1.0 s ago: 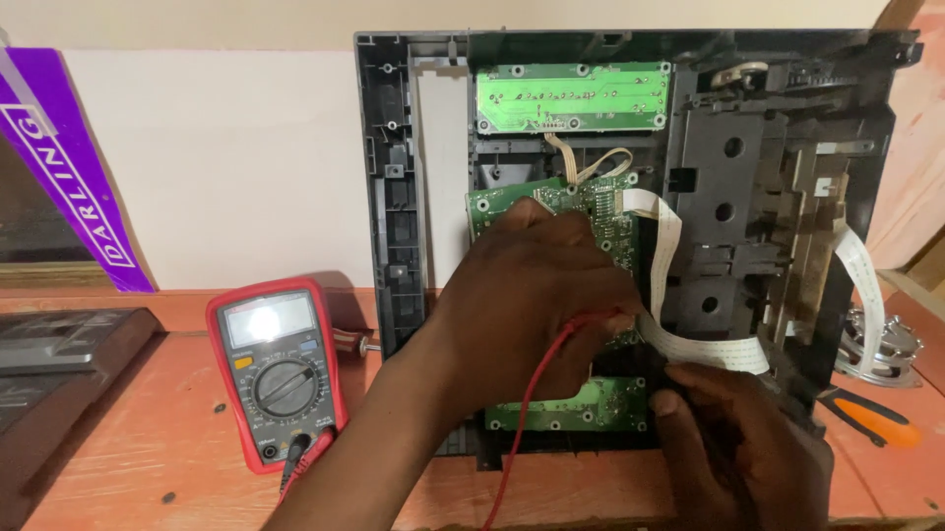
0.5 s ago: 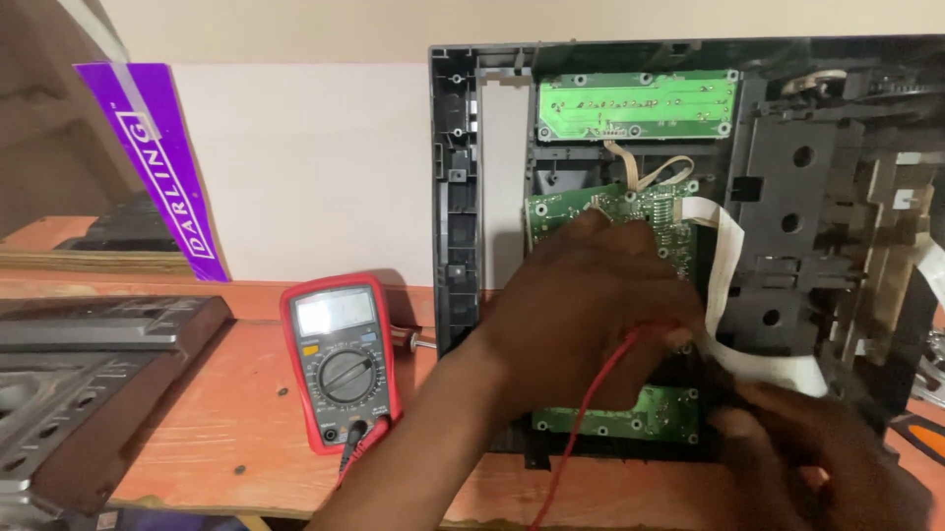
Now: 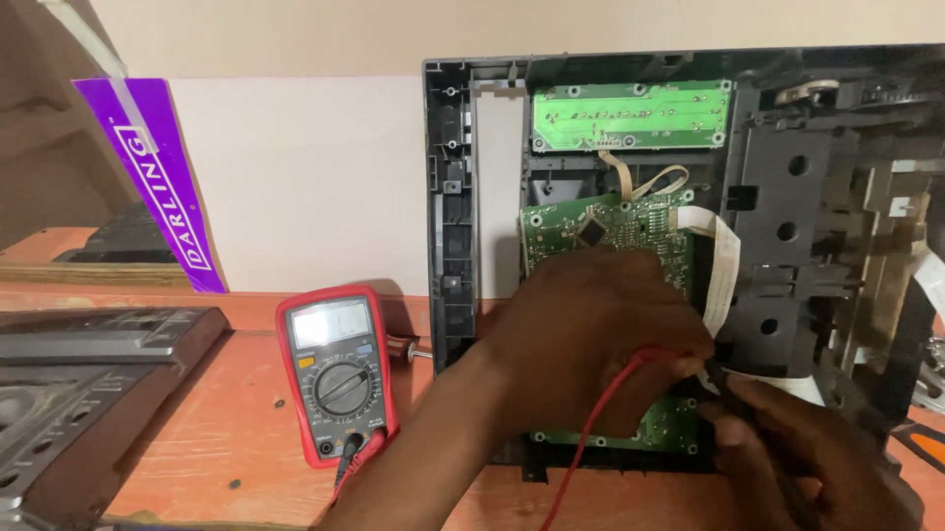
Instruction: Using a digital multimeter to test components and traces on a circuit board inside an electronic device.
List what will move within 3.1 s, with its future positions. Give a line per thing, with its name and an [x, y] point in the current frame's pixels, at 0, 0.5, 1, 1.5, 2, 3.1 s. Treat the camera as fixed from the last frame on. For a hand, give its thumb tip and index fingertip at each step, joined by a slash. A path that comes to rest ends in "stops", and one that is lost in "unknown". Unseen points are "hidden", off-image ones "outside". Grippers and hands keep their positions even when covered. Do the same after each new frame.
red multimeter probe: [663, 355] [633, 301] [641, 284] [643, 290] [642, 284] [610, 304]
black multimeter probe: [756, 428] [751, 409] [748, 319] [744, 312] [748, 316] [713, 345]
left hand: [685, 352]/[686, 373] [661, 255]/[676, 266] [652, 253]/[668, 258] [653, 257]/[668, 273] [659, 254]/[671, 267] [650, 264]/[650, 255]
right hand: [725, 413]/[739, 380] [732, 412]/[745, 384] [709, 308]/[722, 264] [721, 304]/[729, 267] [718, 302]/[721, 267] [677, 349]/[692, 313]

